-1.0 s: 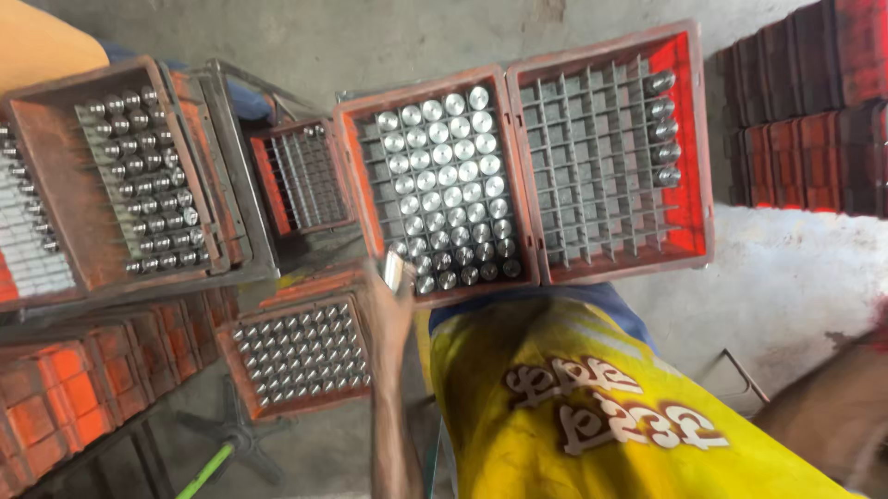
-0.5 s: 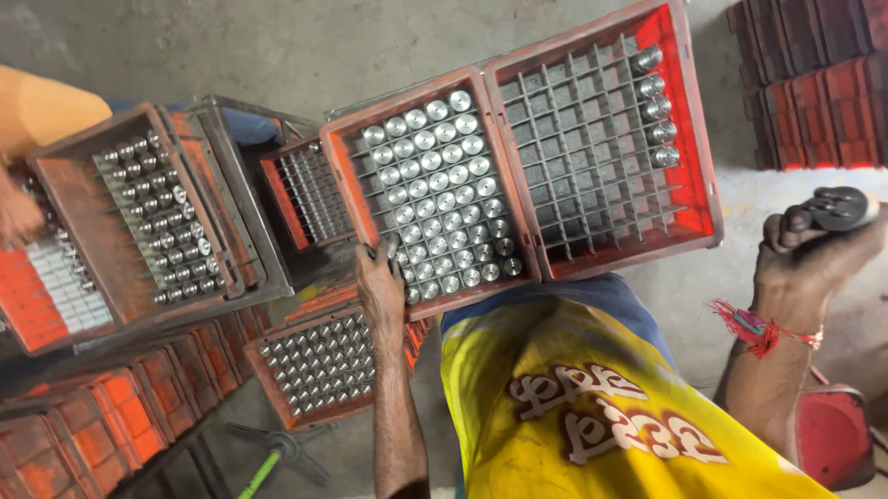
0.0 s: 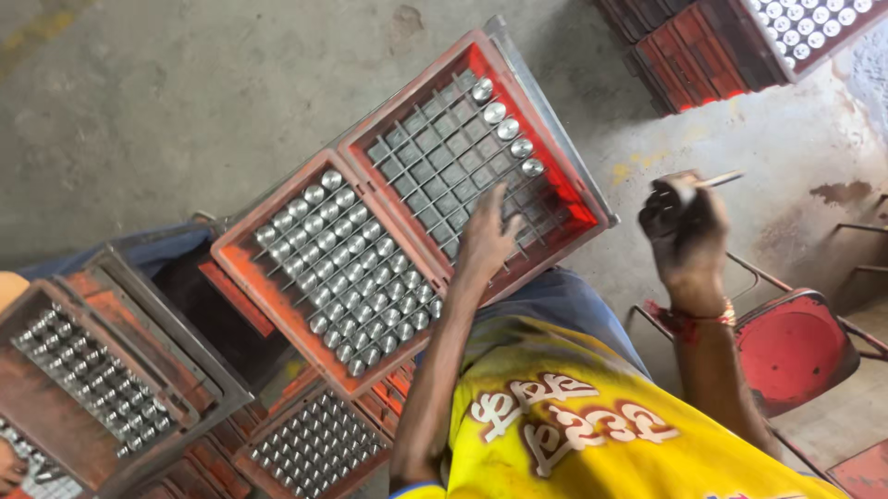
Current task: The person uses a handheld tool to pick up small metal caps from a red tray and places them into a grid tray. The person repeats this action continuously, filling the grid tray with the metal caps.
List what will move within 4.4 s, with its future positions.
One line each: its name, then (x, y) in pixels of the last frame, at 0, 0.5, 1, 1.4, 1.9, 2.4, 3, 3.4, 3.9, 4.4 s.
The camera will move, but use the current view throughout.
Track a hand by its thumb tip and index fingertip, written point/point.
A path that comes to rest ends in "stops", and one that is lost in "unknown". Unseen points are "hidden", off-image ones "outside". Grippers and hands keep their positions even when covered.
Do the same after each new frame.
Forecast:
round metal gauge tool with rod handle: (683, 198) (668, 174) (543, 220) (443, 295) (464, 296) (409, 341) (581, 175) (578, 217) (653, 198) (621, 207)
shiny cylindrical metal cap: (531, 168) (530, 170) (495, 274) (458, 308) (412, 351) (404, 359) (318, 329) (303, 315) hidden hidden
shiny cylindrical metal cap: (522, 147) (522, 147) (522, 147) (522, 147) (522, 147) (522, 147) (522, 147) (522, 147) (520, 151) (454, 250)
left hand: (513, 217)/(497, 185) (532, 180)/(521, 157) (517, 257)/(494, 273) (484, 282)/(472, 270) (441, 369)/(434, 349) (438, 380)/(433, 359) (330, 319)/(313, 321) (314, 318)/(294, 313) (522, 170)/(511, 143) (474, 245)/(450, 230)
right hand: (700, 183)/(673, 182) (682, 161)/(657, 173) (530, 218)/(525, 228) (436, 312)/(449, 303) (445, 295)/(441, 294) (400, 342)/(405, 345) (592, 159)/(573, 178) (595, 189)/(580, 205) (662, 191)/(651, 187) (632, 190)/(618, 194)

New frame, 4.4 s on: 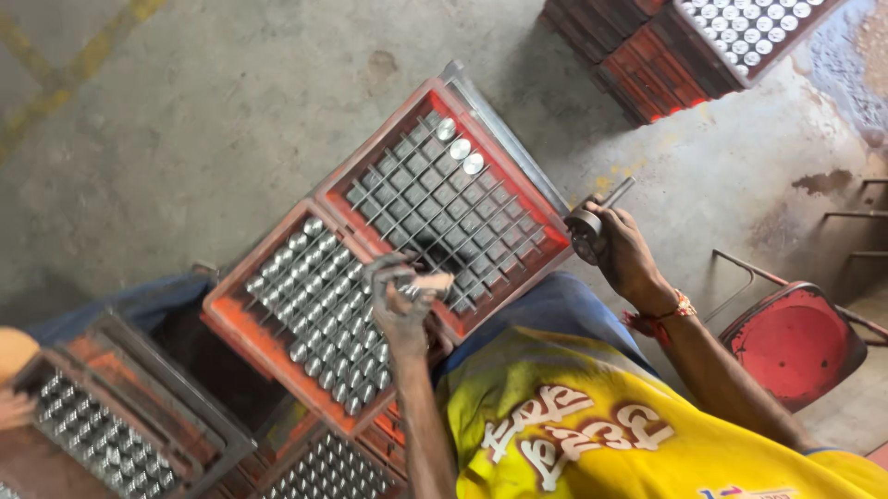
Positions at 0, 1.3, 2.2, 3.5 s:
round metal gauge tool with rod handle: (590, 225) (609, 197) (653, 233) (449, 302)
shiny cylindrical metal cap: (431, 283) (287, 337) hidden hidden
shiny cylindrical metal cap: (473, 164) (473, 164) (475, 164) (377, 351)
left hand: (447, 277)/(424, 265) (292, 347)/(270, 342) (482, 169)/(473, 149) (397, 342)/(386, 340)
right hand: (597, 207)/(585, 212) (620, 178)/(606, 191) (662, 218)/(649, 223) (426, 300)/(428, 303)

